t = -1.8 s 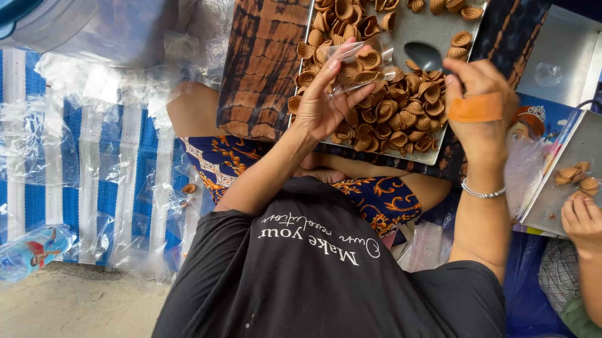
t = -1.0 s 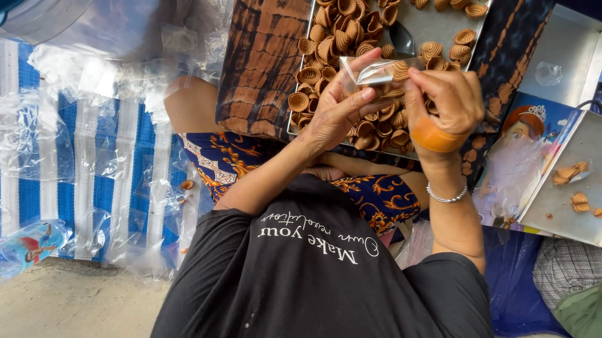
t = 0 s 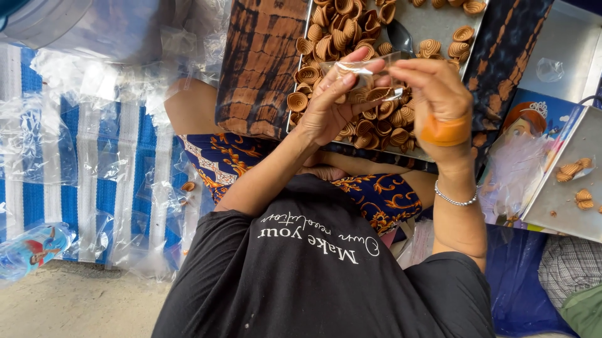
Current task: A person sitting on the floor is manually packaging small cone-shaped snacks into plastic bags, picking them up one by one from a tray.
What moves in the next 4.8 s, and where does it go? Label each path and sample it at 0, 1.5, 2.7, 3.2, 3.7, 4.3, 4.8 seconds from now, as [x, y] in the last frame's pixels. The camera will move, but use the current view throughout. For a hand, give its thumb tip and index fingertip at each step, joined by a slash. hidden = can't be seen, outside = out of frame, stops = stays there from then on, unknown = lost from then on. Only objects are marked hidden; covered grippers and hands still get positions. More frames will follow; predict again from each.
clear plastic snack bag: [363, 81] [365, 83] [360, 80] [489, 133] outside [563, 197] [564, 198]
left hand: [355, 78]/[367, 49] [369, 94]/[376, 59] [352, 78]/[367, 51] [356, 90]/[366, 52] [262, 50]/[268, 17] [230, 43]/[227, 9] [182, 55]/[175, 30]
right hand: [408, 77]/[394, 72] [383, 74]/[390, 72] [380, 104]/[384, 82] [518, 148]/[519, 144] outside [560, 196]/[567, 191] [573, 162]/[588, 154]

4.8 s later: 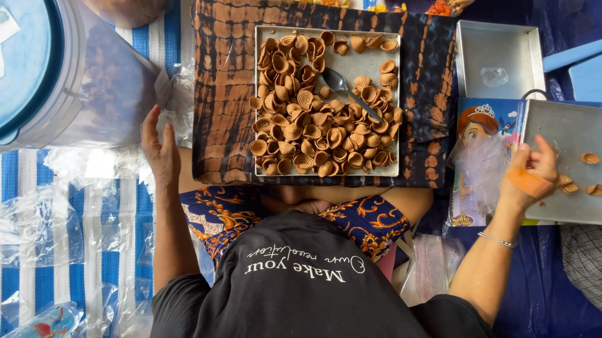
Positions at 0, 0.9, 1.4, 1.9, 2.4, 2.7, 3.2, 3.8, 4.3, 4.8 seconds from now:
clear plastic snack bag: hidden [155, 124] [261, 131] [274, 137] [267, 109] [264, 102] [282, 129] [291, 170] [290, 112] [304, 108]
left hand: [165, 125]/[158, 107] [147, 126]/[128, 110] [247, 124]/[223, 92] [256, 119]/[247, 89] [237, 101]/[225, 72] [255, 115]/[252, 81] [273, 118]/[278, 118] [300, 138]/[314, 144] [244, 135]/[288, 93] [288, 118]/[298, 103]
right hand: [528, 146]/[538, 136] [424, 116]/[424, 108] [266, 151]/[270, 94] [265, 136]/[271, 119] [292, 102]/[291, 91] [289, 102]/[289, 84] [311, 99]/[296, 94] [303, 171]/[300, 163] [318, 111]/[319, 102] [326, 118]/[320, 105]

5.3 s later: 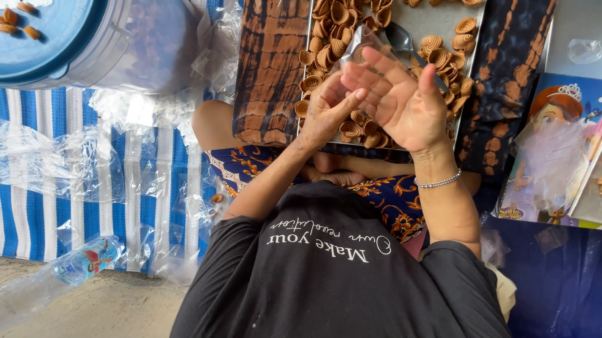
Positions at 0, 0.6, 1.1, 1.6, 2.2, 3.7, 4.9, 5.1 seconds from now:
clear plastic snack bag: [365, 58] [349, 73] [329, 70] [301, 61] [308, 62] [327, 54] [346, 54] [334, 51]
dark spoon: [410, 51] [410, 51] [410, 51] [474, 3] [455, 51] [459, 10] [359, 31] outside
left hand: [361, 90]/[367, 72] [322, 58]/[337, 29] [288, 39]/[311, 24] [257, 31]/[278, 13] [267, 34]/[286, 16] [284, 32]/[299, 17] [301, 37]/[317, 18] [285, 36]/[308, 11]
right hand: [434, 70]/[367, 55] [403, 95]/[357, 71] [442, 58]/[437, 48] [464, 53]/[461, 46] [443, 91]/[439, 81] [464, 49]/[456, 36] [369, 80]/[359, 60] [434, 58]/[417, 49]

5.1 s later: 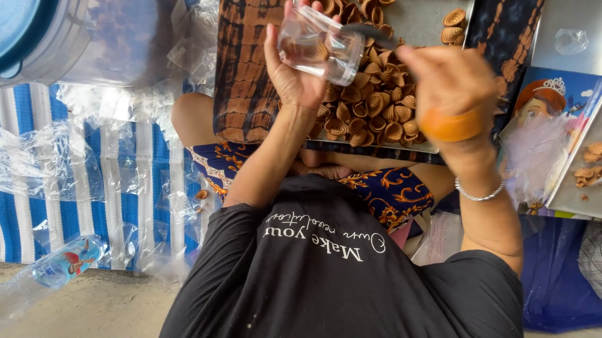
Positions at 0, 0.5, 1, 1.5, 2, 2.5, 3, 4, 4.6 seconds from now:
clear plastic snack bag: [320, 47] [303, 44] [310, 44] [339, 58] [361, 68] [320, 40] [306, 35] [336, 47] [343, 49]
dark spoon: [374, 38] [389, 45] [400, 38] [367, 51] [372, 55] [447, 18] [389, 46] [388, 27] [438, 13]
left hand: [267, 31]/[291, 3] [255, 27]/[270, 3] [263, 29]/[278, 5] [285, 49]/[313, 7] [335, 72]/[353, 44] [285, 55]/[310, 25] [270, 48]/[291, 19] [302, 58]/[323, 40] [317, 69]/[332, 38]
right hand: [424, 59]/[406, 50] [406, 46]/[396, 37] [426, 53]/[417, 40] [400, 63]/[385, 49] [409, 57]/[390, 49] [483, 34]/[468, 21] [403, 46]/[394, 39] [436, 40]/[416, 32] [467, 45]/[457, 29]

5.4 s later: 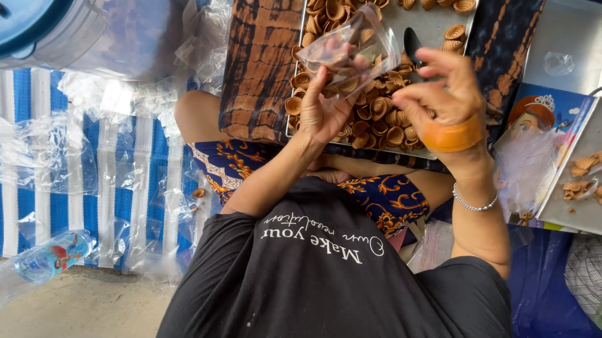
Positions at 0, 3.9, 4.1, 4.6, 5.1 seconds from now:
clear plastic snack bag: hidden hidden [233, 56] [295, 86] [330, 112]
left hand: [326, 72]/[340, 51] [166, 46]/[179, 40] [214, 67]/[222, 68] [286, 84]/[301, 73] [336, 105]/[335, 90]

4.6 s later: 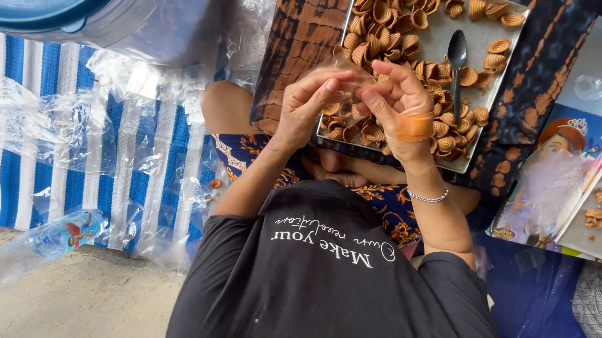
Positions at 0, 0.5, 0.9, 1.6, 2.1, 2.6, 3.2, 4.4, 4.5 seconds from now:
clear plastic snack bag: [340, 86] [372, 116] [367, 107] [370, 118] [371, 121] [360, 125] [381, 119] [380, 118] [377, 116]
left hand: [334, 83]/[350, 74] [380, 109]/[380, 94] [379, 101]/[374, 104] [380, 97]/[374, 91] [377, 96]/[367, 99] [369, 96]/[372, 115] [378, 114]/[392, 101] [385, 103]/[375, 98] [387, 101]/[380, 91]
right hand: [364, 94]/[373, 67] [381, 90]/[380, 81] [383, 90]/[379, 94] [391, 90]/[389, 93] [392, 90]/[390, 95] [381, 103]/[382, 84] [387, 97]/[394, 93] [392, 98]/[404, 82] [392, 99]/[403, 84]

